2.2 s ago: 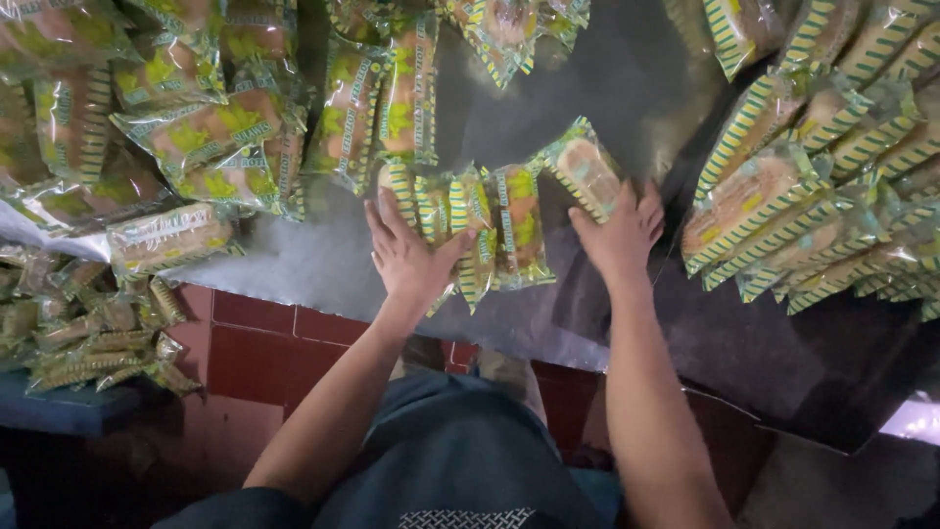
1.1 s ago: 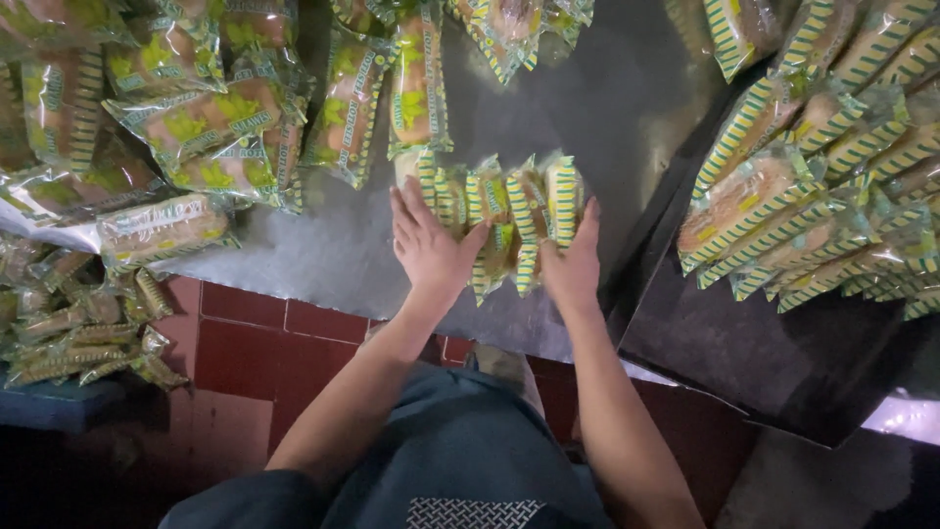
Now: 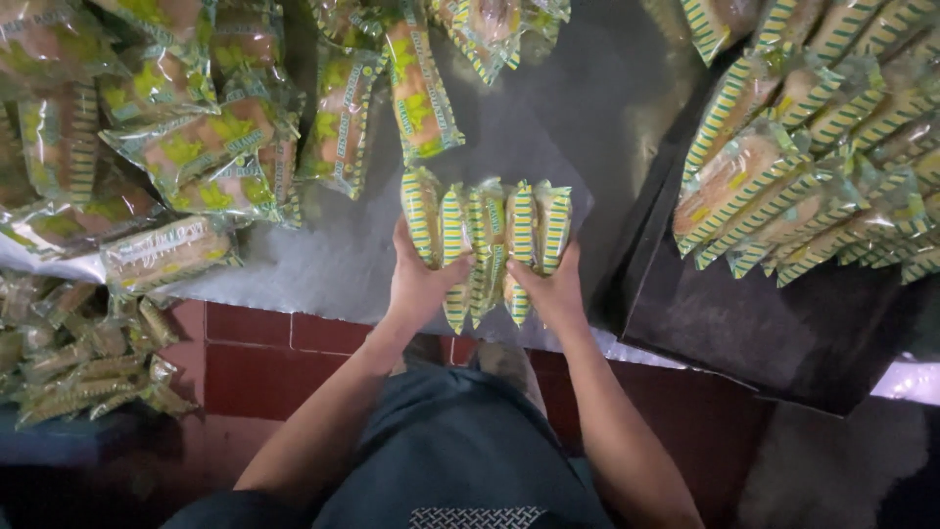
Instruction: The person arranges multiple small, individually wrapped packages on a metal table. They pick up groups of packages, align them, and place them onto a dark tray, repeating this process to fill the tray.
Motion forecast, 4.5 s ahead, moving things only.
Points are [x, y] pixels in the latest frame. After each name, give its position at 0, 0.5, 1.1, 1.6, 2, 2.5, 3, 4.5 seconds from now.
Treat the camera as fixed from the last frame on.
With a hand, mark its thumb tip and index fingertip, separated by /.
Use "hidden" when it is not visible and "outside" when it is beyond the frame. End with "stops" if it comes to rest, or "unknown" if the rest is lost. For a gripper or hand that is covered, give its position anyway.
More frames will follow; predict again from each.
bunch of wrapped bread rolls: [455, 242] [625, 313] outside outside outside outside [922, 271] hidden
wrapped bread roll: [521, 242] [680, 327] outside [937, 268] [924, 263] outside hidden hidden
wrapped bread roll: [554, 228] [724, 325] outside outside outside outside hidden hidden
left hand: [476, 260]/[400, 212] [622, 343]/[531, 241] outside [897, 285]/[906, 241] [880, 278]/[893, 249] [867, 284]/[895, 240] [507, 244]/[479, 218] [352, 223]/[300, 221]
right hand: [506, 264]/[551, 238] [646, 351]/[707, 318] outside [929, 304]/outside [855, 321]/[911, 304] [838, 309]/[871, 280] [802, 341]/[828, 313] [347, 272]/[350, 226]

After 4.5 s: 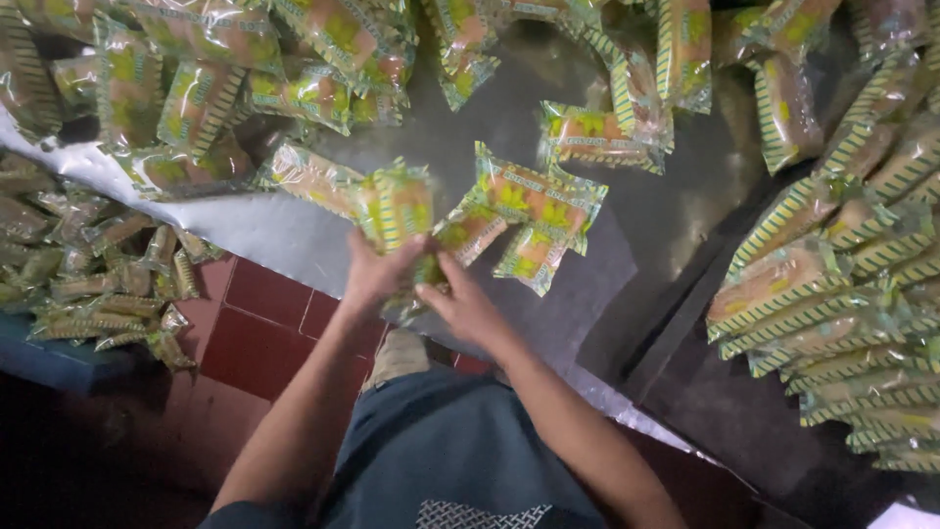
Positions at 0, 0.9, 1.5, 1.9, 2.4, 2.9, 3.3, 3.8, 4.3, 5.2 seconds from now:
wrapped bread roll: [394, 213] [402, 186] [409, 188] [419, 201] [426, 201] [457, 201] [484, 213] [764, 367] [799, 340] [787, 356]
wrapped bread roll: [467, 232] [460, 251] [474, 242] [489, 242] [491, 233] [511, 240] [535, 262] [792, 453] [834, 411] [826, 415]
wrapped bread roll: [540, 195] [534, 167] [519, 225] [526, 224] [523, 234] [540, 240] [559, 260] [783, 439] [807, 377] hidden
wrapped bread roll: [535, 253] [535, 253] [535, 253] [535, 253] [594, 222] [596, 225] [708, 289] outside outside hidden
left hand: [436, 237]/[384, 222] [466, 240]/[384, 183] [452, 233]/[391, 193] [465, 246]/[399, 204] [492, 251]/[407, 200] [488, 244]/[435, 196] [521, 272]/[462, 205] [744, 436]/[725, 337] [739, 381]/[726, 313] [631, 269]/[600, 211]
right hand: [419, 278]/[429, 238] [492, 228]/[498, 194] [498, 266]/[530, 245] [496, 251]/[540, 244] [564, 243]/[614, 212] [537, 251]/[590, 228] [554, 274]/[600, 260] [758, 453]/[833, 451] [803, 425]/[893, 416] [832, 411]/[914, 405]

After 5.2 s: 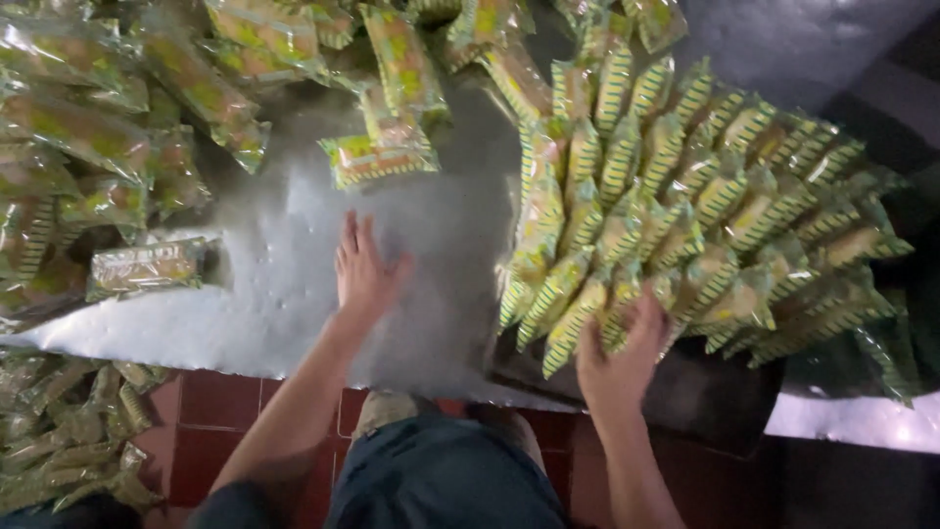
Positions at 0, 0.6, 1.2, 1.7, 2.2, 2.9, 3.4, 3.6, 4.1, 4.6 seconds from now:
wrapped bread roll: [379, 159] [364, 199] [319, 234] [304, 237] [266, 211] [268, 209] [265, 213] [254, 213] [264, 212] [275, 208]
wrapped bread roll: [394, 121] [365, 122] [403, 204] [340, 238] [301, 211] [303, 208] [299, 212] [289, 212] [298, 211] [305, 210]
wrapped bread roll: [404, 62] [404, 62] [404, 62] [404, 62] [341, 211] [338, 211] [324, 206] [312, 207] [317, 204] [322, 205]
wrapped bread roll: hidden hidden [411, 71] [411, 71] [411, 71] [395, 105] [344, 196] [339, 201] [348, 209] [348, 209]
wrapped bread roll: hidden hidden hidden hidden hidden hidden hidden [277, 47] [247, 22] [386, 196]
left hand: [415, 256]/[369, 216] [354, 232]/[333, 208] [328, 250]/[292, 234] [347, 251]/[289, 235] [315, 213]/[244, 207] [335, 222]/[246, 206] [331, 226]/[254, 210] [333, 225]/[245, 205] [336, 227]/[256, 204] [342, 225]/[258, 200]
right hand: [582, 318]/[633, 286] [373, 168]/[376, 136] [392, 229]/[415, 190] [376, 177]/[378, 151] [342, 247]/[353, 221] [420, 155]/[426, 113] [332, 240]/[367, 214] [337, 246]/[365, 197] [290, 67]/[284, 3] [367, 236]/[412, 208]

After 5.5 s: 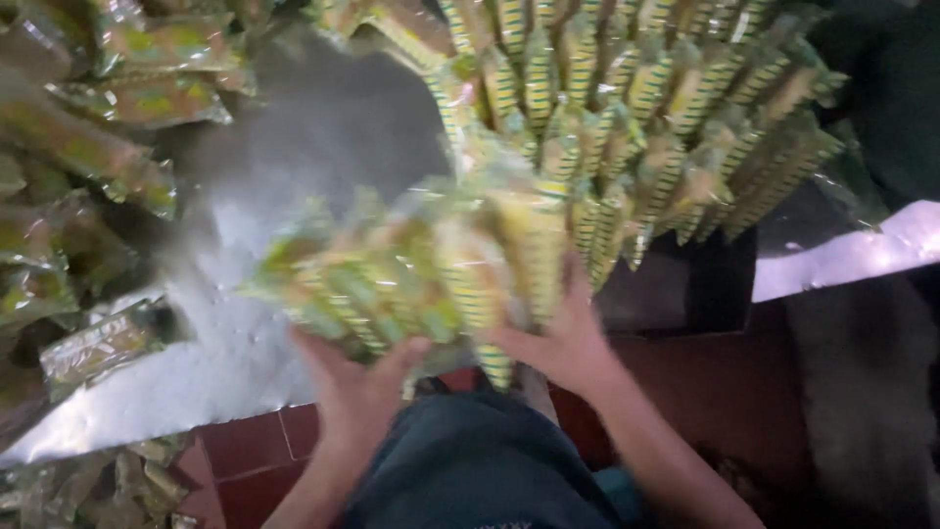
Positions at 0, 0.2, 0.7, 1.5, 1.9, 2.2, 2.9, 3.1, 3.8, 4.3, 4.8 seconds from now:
wrapped bread roll: [301, 287] [540, 259] [660, 231] [638, 236] [632, 227] [623, 224] [636, 220] [638, 214] hidden hidden hidden
wrapped bread roll: [360, 287] [590, 275] [694, 242] [670, 244] [665, 241] [660, 238] [673, 233] [675, 228] hidden hidden hidden
wrapped bread roll: [414, 287] [658, 286] [737, 234] [724, 240] [743, 246] [743, 246] [743, 246] [743, 246] hidden hidden hidden
wrapped bread roll: [473, 291] [720, 307] [779, 231] [782, 237] [809, 257] [809, 257] [809, 257] [809, 257] hidden hidden hidden
wrapped bread roll: [536, 257] [775, 285] [775, 229] [757, 227] [757, 244] [758, 258] [770, 243] [754, 237] hidden hidden hidden
left hand: [422, 335]/[323, 297] [628, 341]/[528, 271] [672, 283]/[651, 235] [654, 278]/[623, 236] [662, 287]/[623, 256] [657, 282]/[617, 252] [676, 265]/[631, 246] [676, 265]/[628, 244] [317, 293]/[279, 295] outside [42, 82]/[8, 78]
right hand: [489, 328]/[540, 240] [676, 345]/[745, 289] [727, 283]/[771, 237] [740, 275]/[763, 248] [716, 193]/[725, 161] [700, 169]/[701, 141] [772, 274]/[816, 212] [742, 274]/[792, 221] [539, 267]/[530, 221] [62, 12]/outside [121, 73]/[144, 27]

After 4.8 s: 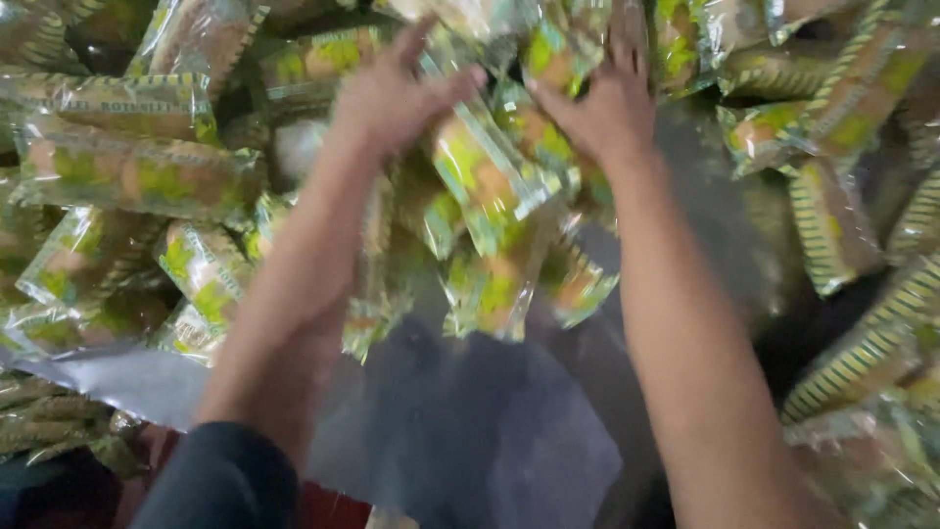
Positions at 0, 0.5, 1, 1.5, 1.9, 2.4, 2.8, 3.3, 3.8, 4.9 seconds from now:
wrapped bread roll: hidden hidden [510, 470] [544, 466] [504, 470] [518, 490] [519, 480] [516, 465] [523, 455] outside
wrapped bread roll: hidden hidden [598, 457] [584, 496] [540, 478] [559, 500] [556, 490] [550, 459] [555, 458] outside
wrapped bread roll: hidden hidden [690, 391] [690, 391] [597, 465] [599, 500] [590, 497] [589, 481] [593, 476] outside
wrapped bread roll: hidden hidden [637, 339] [637, 339] [637, 339] [628, 347] [634, 467] [648, 480] [641, 480] outside
wrapped bread roll: hidden hidden hidden [772, 392] [772, 392] [772, 392] [772, 392] [756, 338] [735, 516] outside
left hand: [481, 68]/[414, 16] [571, 337]/[518, 274] [531, 517]/[475, 488] outside/[515, 464] [575, 516]/[476, 452] outside/[483, 469] outside/[489, 460] [613, 506]/[499, 440] [611, 503]/[504, 443] outside
right hand: [527, 82]/[574, 40] [673, 403]/[702, 374] outside/[631, 461] [655, 526]/[667, 487] [603, 491]/[630, 438] [605, 405]/[651, 339] [631, 527]/[643, 470] [671, 346]/[728, 297] [682, 516]/[705, 468] outside

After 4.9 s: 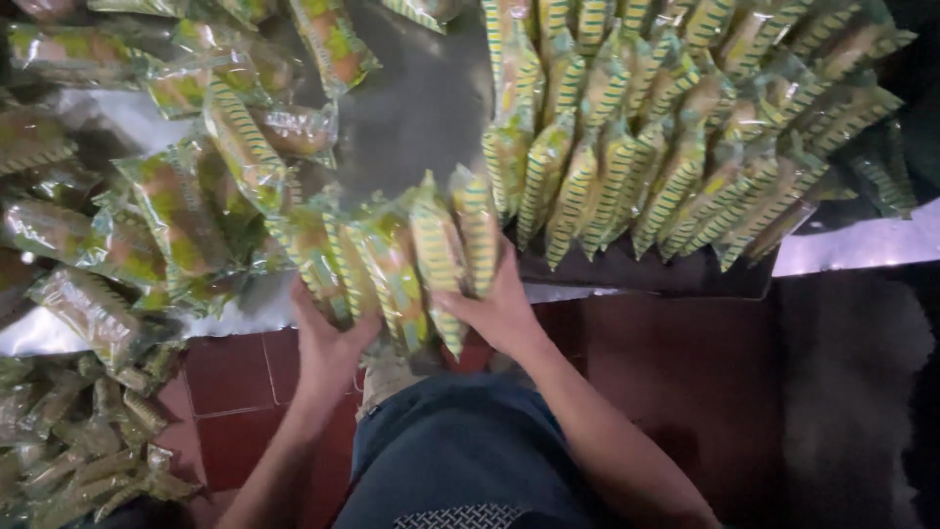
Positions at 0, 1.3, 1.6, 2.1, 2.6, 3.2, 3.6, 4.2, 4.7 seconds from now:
wrapped bread roll: [311, 257] [493, 198] [503, 204] [499, 187] hidden hidden hidden hidden hidden
wrapped bread roll: [350, 264] [534, 199] [544, 200] [545, 195] hidden hidden hidden hidden hidden
wrapped bread roll: [394, 276] [563, 230] [573, 231] [576, 231] hidden hidden hidden hidden hidden
wrapped bread roll: [438, 262] [596, 225] [609, 222] [617, 220] hidden hidden hidden hidden hidden
wrapped bread roll: [476, 232] [649, 221] [668, 217] [665, 212] hidden hidden hidden hidden hidden
wrapped bread roll: hidden hidden hidden hidden hidden [255, 225] [274, 234] [227, 232] [239, 206]
wrapped bread roll: hidden hidden hidden hidden hidden [356, 263] [353, 237] [281, 235] [277, 202]
wrapped bread roll: hidden [291, 129] [291, 129] [291, 129] [291, 129] [291, 129] [291, 129] [332, 143] [333, 198]
left hand: [390, 305]/[308, 256] [550, 269]/[480, 223] [545, 273]/[482, 217] [522, 240]/[481, 208] [202, 228]/[159, 234] [282, 255]/[226, 225] [315, 251]/[285, 219] [294, 238]/[256, 233] [303, 209]/[256, 203]
right hand: [443, 295]/[486, 227] [584, 270]/[648, 225] [590, 276]/[673, 222] [577, 267]/[660, 230] [289, 220]/[310, 165] [382, 246]/[398, 216] [365, 255]/[389, 233] [335, 167]/[358, 137] [341, 231]/[367, 201]

